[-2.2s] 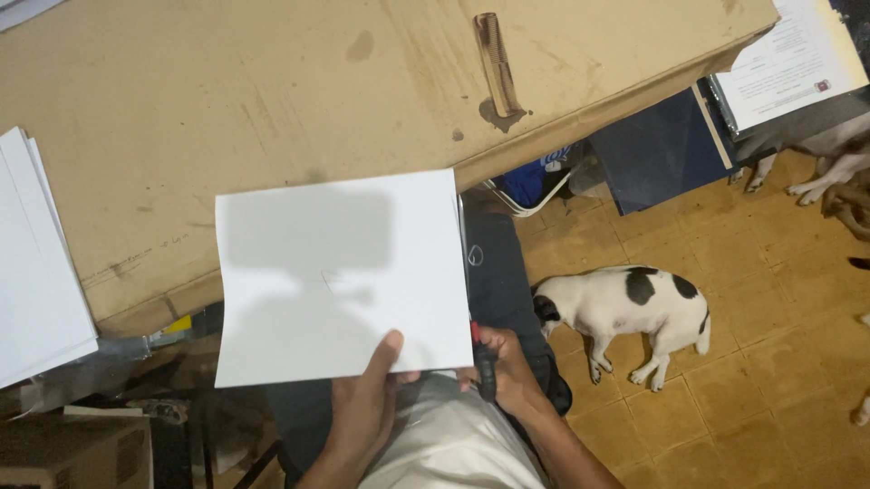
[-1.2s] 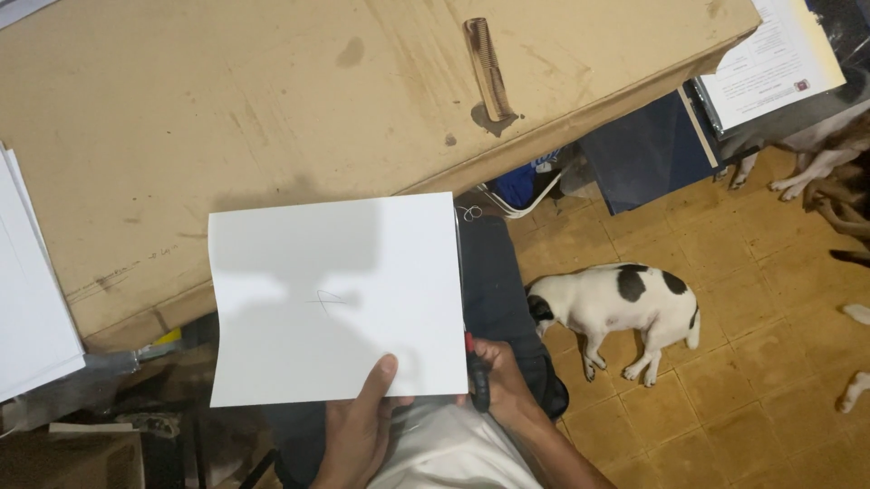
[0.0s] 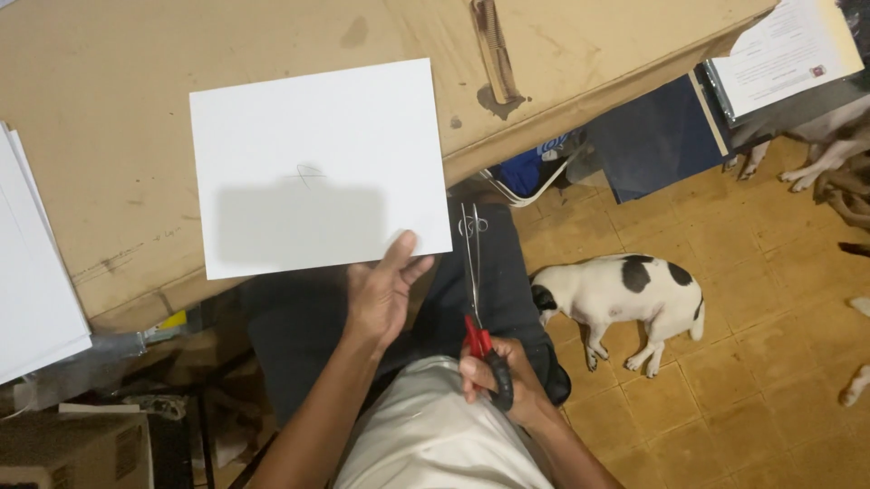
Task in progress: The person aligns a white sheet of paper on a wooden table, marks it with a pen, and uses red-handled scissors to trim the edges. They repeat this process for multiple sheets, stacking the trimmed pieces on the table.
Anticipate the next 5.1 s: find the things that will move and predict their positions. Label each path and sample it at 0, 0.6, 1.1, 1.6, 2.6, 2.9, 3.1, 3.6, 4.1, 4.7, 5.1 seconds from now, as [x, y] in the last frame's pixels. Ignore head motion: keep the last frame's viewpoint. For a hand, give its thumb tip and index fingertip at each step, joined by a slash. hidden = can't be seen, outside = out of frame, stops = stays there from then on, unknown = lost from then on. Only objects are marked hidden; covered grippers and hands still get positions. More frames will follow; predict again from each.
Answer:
white paper booklet with pen mark: [321, 170] [319, 176] [322, 179] [323, 180] [267, 160] [267, 160] [267, 160] [255, 153] [259, 159] [255, 159] [276, 153]
red-handled scissors: [476, 321] [457, 315] [457, 313] [459, 318] [510, 351] [627, 120] [630, 15] outside outside outside outside
left hand: [408, 240]/[399, 226] [433, 238]/[416, 219] [435, 237]/[423, 223] [436, 239]/[424, 227] [429, 274]/[436, 275] [359, 318]/[337, 264] [301, 320]/[296, 287] [249, 287]/[280, 297] [236, 301]/[227, 278] [296, 289]/[250, 268] [228, 296]/[217, 291]
right hand: [461, 362]/[465, 375] [442, 355]/[447, 370] [445, 354]/[449, 370] [438, 353]/[460, 368] [536, 395]/[524, 393] [581, 205]/[614, 179] [629, 82]/[663, 72] [618, 35]/[633, 31] [636, 26]/[647, 20] [360, 193]/[360, 168] [379, 196]/[388, 174]

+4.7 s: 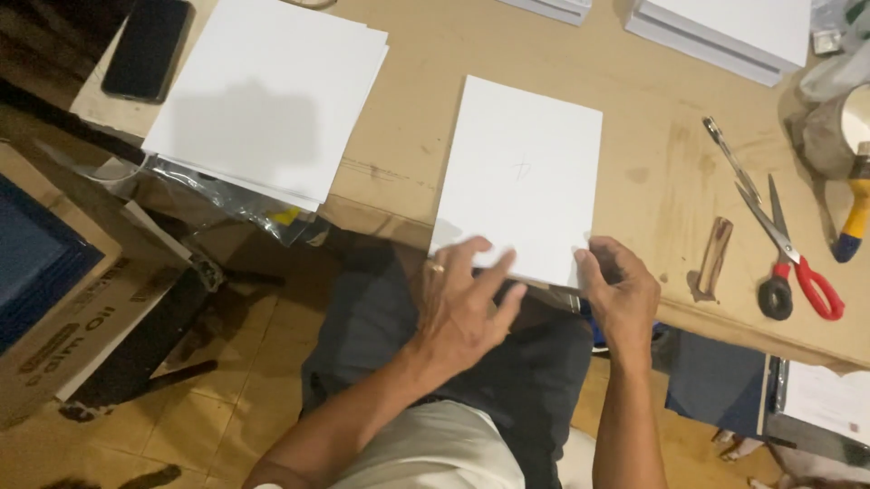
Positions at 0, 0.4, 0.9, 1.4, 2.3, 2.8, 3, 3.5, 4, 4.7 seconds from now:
white paper booklet with pen mark: [521, 178] [535, 185] [504, 245] [508, 254] [537, 275] [575, 340] [566, 346] [701, 129] outside outside
left hand: [522, 288]/[516, 251] [440, 247]/[416, 233] [429, 278]/[420, 248] [435, 283]/[434, 257] [452, 319]/[457, 298] [456, 301]/[463, 279] [466, 313]/[467, 271] [594, 128]/[584, 85] outside outside
right hand: [580, 257]/[591, 242] [585, 268]/[601, 259] [496, 351]/[507, 323] [538, 334]/[520, 314] [605, 355]/[579, 324] [603, 405]/[598, 417] [642, 396]/[632, 375] [786, 186]/[793, 173] [850, 7]/[866, 6] [833, 52]/[835, 47]

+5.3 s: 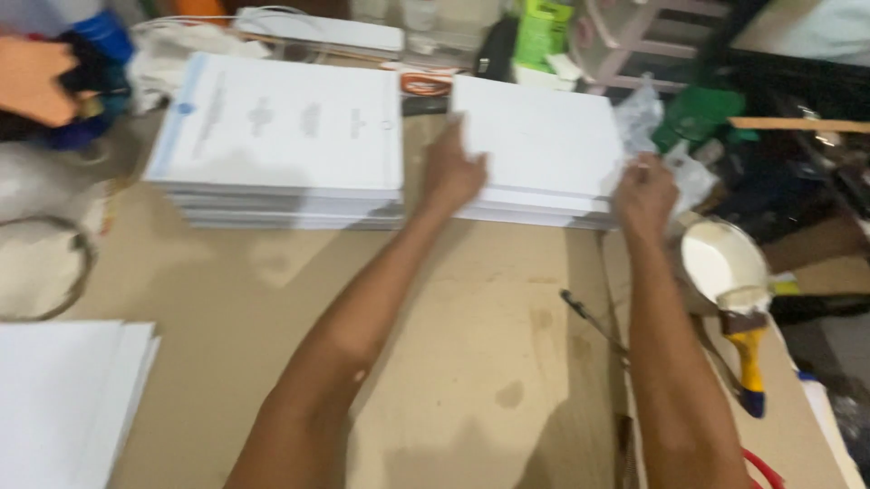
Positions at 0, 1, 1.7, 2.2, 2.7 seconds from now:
white paper booklet with pen mark: [537, 136] [494, 178] stops
printed booklet with blue stripe: [279, 122] [313, 404] [289, 488] stops
blank white paper sheet: [57, 405] [57, 405] [57, 405] [52, 351] [402, 477]
left hand: [483, 159]/[464, 123] [426, 389]/[437, 388] [165, 420]/[152, 331] [119, 392]/[118, 353] [287, 488]/[302, 479]
right hand: [638, 166]/[640, 159] [546, 415]/[542, 398] outside/[533, 481] [482, 460]/[496, 452] outside/[502, 471]

